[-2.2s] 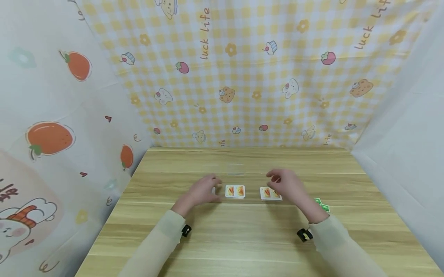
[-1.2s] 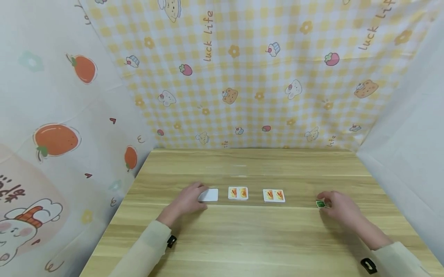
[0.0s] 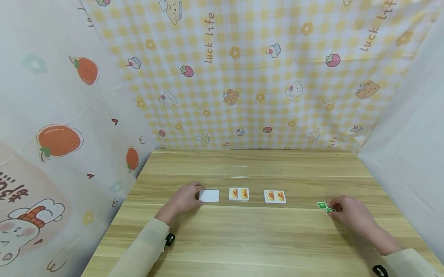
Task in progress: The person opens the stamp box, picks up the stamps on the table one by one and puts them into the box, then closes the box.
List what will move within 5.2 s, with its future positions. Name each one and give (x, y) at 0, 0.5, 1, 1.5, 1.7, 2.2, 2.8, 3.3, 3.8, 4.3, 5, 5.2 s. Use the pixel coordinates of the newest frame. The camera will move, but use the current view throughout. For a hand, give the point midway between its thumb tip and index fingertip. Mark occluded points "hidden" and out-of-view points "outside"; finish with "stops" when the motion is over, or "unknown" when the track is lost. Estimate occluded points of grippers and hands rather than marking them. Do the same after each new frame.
green stamp: (330, 210) (329, 211) (331, 213) (323, 204) (317, 202) (295, 194) (260, 189) (238, 188) (218, 190) (214, 193) stops
right hand: (329, 214) (330, 215) (330, 213) (320, 204) (315, 201) (293, 192) (258, 188) (236, 187) (216, 189) (213, 192) stops

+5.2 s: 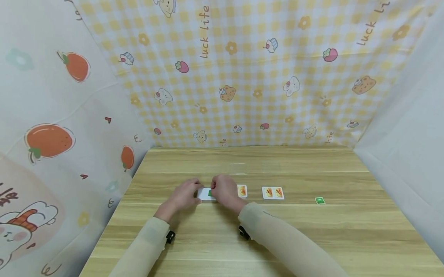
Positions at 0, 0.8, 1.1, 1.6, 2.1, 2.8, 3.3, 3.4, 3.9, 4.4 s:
right hand: (211, 192) (212, 185) (220, 181) (234, 182) (247, 183) (280, 186) (315, 190) (319, 192) (316, 200) (316, 202)

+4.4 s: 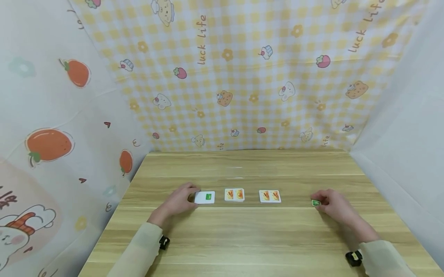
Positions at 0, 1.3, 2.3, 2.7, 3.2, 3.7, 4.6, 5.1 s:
green stamp: (316, 203) (317, 203) (314, 200) (303, 194) (289, 190) (270, 186) (236, 187) (218, 189)
right hand: (313, 205) (312, 205) (309, 200) (301, 192) (288, 187) (270, 186) (235, 186) (216, 187)

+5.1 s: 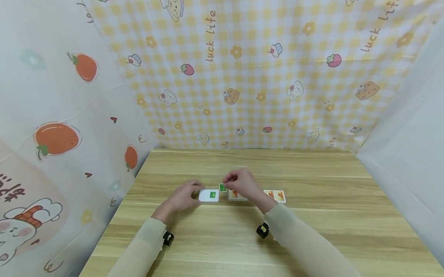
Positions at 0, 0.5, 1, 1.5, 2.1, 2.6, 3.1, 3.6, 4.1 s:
green stamp: (223, 187) (210, 190) (206, 192) stops
left hand: (200, 197) (201, 198) (200, 197) (201, 197) (201, 197) (201, 197) (201, 196) (201, 193) (218, 194)
right hand: (221, 185) (209, 188) (204, 190) (205, 191) (204, 192) (203, 192) (203, 191) (220, 183) (250, 179)

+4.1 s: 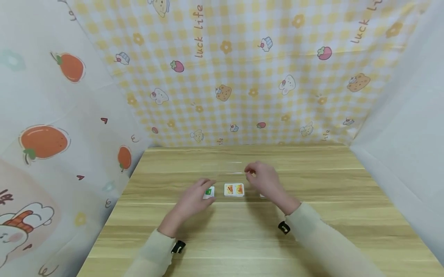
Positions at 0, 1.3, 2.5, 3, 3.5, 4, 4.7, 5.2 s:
clear plastic box lid: (268, 166) (268, 166) (268, 167) (269, 169) (268, 169) (269, 178) (269, 190) (270, 191)
left hand: (213, 191) (261, 192) stops
right hand: (244, 175) (266, 166) (268, 171) (269, 171) (269, 172) (270, 180) (268, 191) (268, 193)

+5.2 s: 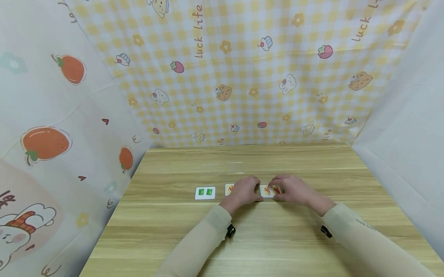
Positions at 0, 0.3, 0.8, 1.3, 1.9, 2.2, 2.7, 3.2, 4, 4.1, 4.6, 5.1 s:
left hand: (260, 193) (260, 194) (260, 194) (260, 195) (256, 188) (250, 187) (234, 189) (224, 191) stops
right hand: (269, 193) (269, 194) (269, 195) (269, 195) (263, 181) (254, 174) (242, 168) stops

